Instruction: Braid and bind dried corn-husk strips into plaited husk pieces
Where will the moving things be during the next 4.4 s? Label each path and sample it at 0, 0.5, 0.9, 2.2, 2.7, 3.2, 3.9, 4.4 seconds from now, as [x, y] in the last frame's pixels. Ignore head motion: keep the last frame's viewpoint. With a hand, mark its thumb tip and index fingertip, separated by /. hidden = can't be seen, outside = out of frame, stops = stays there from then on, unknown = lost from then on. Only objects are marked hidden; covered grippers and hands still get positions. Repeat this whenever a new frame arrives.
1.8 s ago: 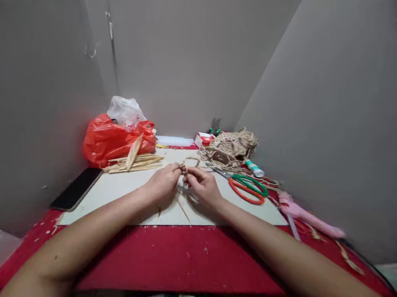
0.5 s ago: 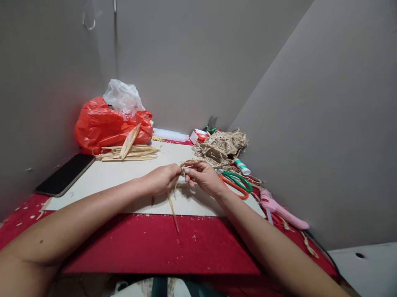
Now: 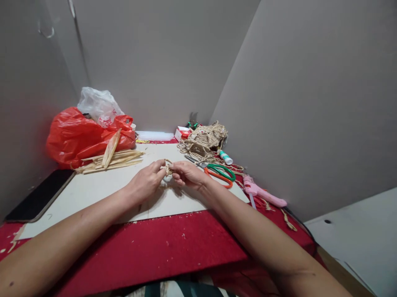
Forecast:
braided corn-husk piece: [167, 168] [168, 173] [171, 163] [158, 148] stops
left hand: [161, 178]/[167, 178] [163, 181]/[166, 187] [165, 172]/[166, 177] [159, 149]/[161, 148] stops
right hand: [169, 167]/[174, 172] [172, 162]/[175, 166] [168, 149]/[175, 154] [159, 144]/[158, 144] [158, 143]/[163, 147] [163, 151]/[163, 153] [162, 151]/[164, 154] [158, 153]/[158, 157]

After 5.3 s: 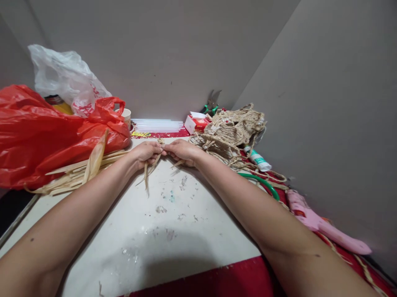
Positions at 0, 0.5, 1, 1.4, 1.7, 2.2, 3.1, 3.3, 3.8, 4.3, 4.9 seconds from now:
wide dried corn-husk strip: [96, 158] [96, 158] [96, 158] [96, 158] [96, 158] [96, 158] [96, 158] [96, 158] [96, 158] [96, 158] [88, 170]
left hand: [164, 153]/[163, 151] [161, 155]/[159, 158] unknown
right hand: [159, 146]/[168, 154] [163, 151]/[168, 155] [162, 154]/[169, 155] [163, 153]/[167, 153] [163, 153]/[164, 154] [167, 153]/[166, 159] [163, 166]/[166, 170] [163, 141]/[171, 152] [158, 150]/[168, 154] [159, 150]/[170, 153] [156, 152]/[169, 154]

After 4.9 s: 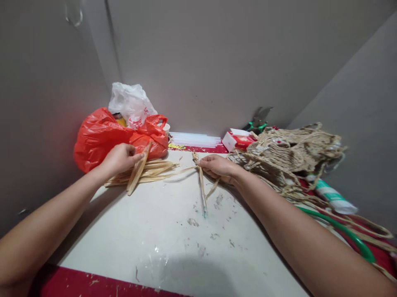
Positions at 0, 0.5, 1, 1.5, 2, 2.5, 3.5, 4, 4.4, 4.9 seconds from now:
wide dried corn-husk strip: [139, 169] [148, 166] [152, 180] [157, 194] [180, 179] [189, 184] [188, 184] [196, 181] [194, 180] [199, 183]
left hand: [144, 156]/[134, 162] [146, 173]/[138, 173] unknown

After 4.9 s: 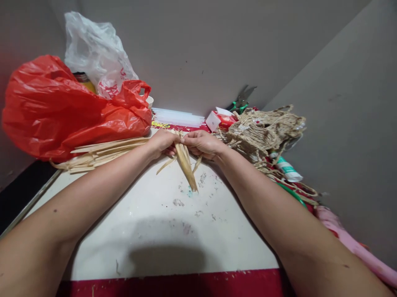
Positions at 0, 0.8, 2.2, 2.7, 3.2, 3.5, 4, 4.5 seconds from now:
wide dried corn-husk strip: [185, 163] [183, 162] [187, 167] [185, 162] [177, 167] [173, 164] [156, 157] [152, 160]
left hand: [183, 142]/[180, 143] [181, 143]/[180, 144] [141, 123]/[136, 124] [182, 135]/[181, 136] [183, 140]/[186, 140] [184, 141]/[184, 139] [182, 140]/[179, 138] [179, 141]/[174, 143]

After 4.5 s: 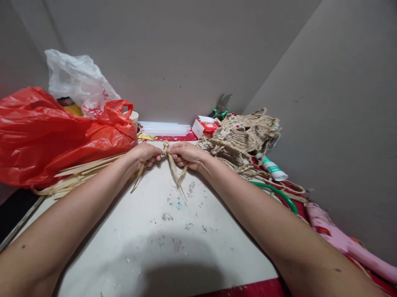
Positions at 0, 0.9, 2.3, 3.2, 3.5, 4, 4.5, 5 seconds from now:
wide dried corn-husk strip: [139, 176] [135, 180] [171, 194] [195, 183] [193, 184] [191, 183] [192, 184] [183, 181]
left hand: [164, 155]/[159, 157] [164, 159]/[162, 158] [172, 162]/[171, 157] [171, 155]/[172, 157] [170, 154]/[172, 160] [171, 155]/[172, 159] [171, 155]/[171, 159] [171, 153]/[165, 155]

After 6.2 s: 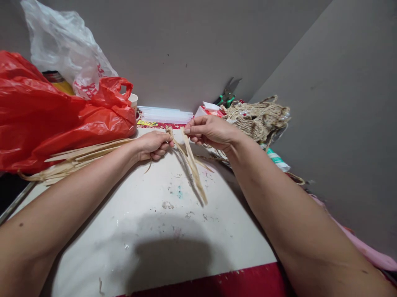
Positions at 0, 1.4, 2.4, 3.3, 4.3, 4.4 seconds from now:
wide dried corn-husk strip: [194, 166] [179, 171] [181, 173] [165, 161] [162, 166] [162, 167]
left hand: [175, 139]/[173, 144] [174, 139]/[171, 143] [176, 141]/[173, 145] [177, 144]/[168, 146] [173, 146]/[171, 150] [171, 148]/[168, 152]
right hand: [182, 134]/[186, 133] [176, 143]/[176, 144] [177, 139]/[186, 144] [166, 161]/[176, 168] [170, 141]/[179, 146] [171, 142]/[177, 146]

